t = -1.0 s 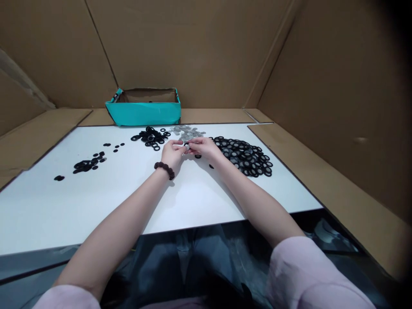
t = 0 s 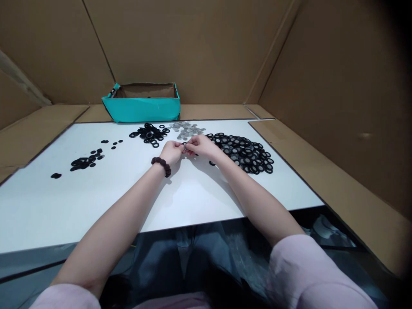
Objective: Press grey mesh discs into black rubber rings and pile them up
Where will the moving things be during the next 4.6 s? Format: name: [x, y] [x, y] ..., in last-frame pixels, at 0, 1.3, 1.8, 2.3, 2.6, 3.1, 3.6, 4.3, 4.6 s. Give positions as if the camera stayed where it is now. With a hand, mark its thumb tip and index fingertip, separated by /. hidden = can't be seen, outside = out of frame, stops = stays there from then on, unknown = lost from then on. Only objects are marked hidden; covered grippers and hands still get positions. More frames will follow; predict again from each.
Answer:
left hand: [185, 147]/[186, 150] [186, 143]/[185, 148] [184, 146]/[185, 144] [186, 148]/[185, 149] [184, 144]/[185, 146] [185, 142]/[188, 141] [187, 145]/[185, 145] [183, 142]/[187, 140] [186, 145]/[185, 145]

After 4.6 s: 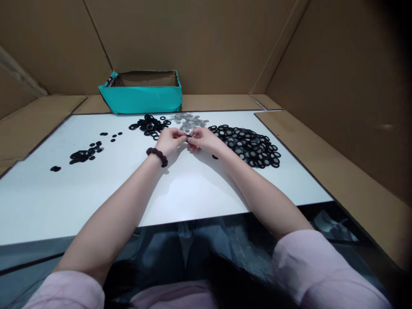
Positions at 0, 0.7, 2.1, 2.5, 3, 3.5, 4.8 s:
left hand: [188, 137]/[187, 138] [185, 135]/[187, 132] [184, 136]/[185, 137] [185, 135]/[188, 134] [183, 135]/[184, 135] [183, 132]/[185, 130] [186, 135]/[184, 139]
right hand: [186, 140]/[189, 141] [186, 135]/[189, 135] [187, 138]/[191, 138] [185, 137]/[190, 136] [187, 137]/[190, 137] [185, 134]/[189, 135] [186, 135]/[185, 132]

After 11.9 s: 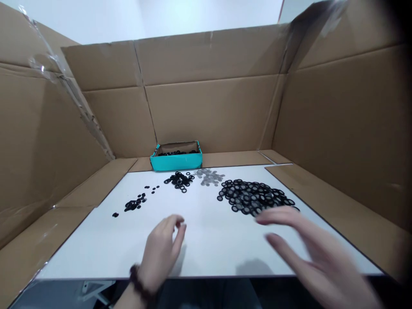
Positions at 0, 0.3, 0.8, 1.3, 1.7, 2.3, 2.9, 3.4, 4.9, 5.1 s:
black rubber ring: hidden hidden hidden [214, 190] [222, 183] [218, 183] [210, 190] [211, 197] stops
grey mesh disc: hidden hidden hidden hidden hidden [202, 175] [206, 189] [211, 197] stops
left hand: [181, 226]/[183, 230] [181, 186]/[180, 185] [183, 179]/[181, 175] [212, 193]/[214, 186] [204, 181]/[203, 181] [203, 178]/[206, 177] [207, 191]/[206, 187] [210, 197]/[210, 199] [210, 196]/[212, 196] [210, 195]/[212, 196]
right hand: [269, 240]/[260, 230] [215, 202]/[214, 207] [210, 188]/[207, 190] [215, 189]/[216, 193] [224, 181]/[224, 185] [219, 182]/[220, 185] [207, 191]/[211, 193] [211, 201]/[212, 201] [208, 199]/[211, 202] [208, 199]/[211, 202]

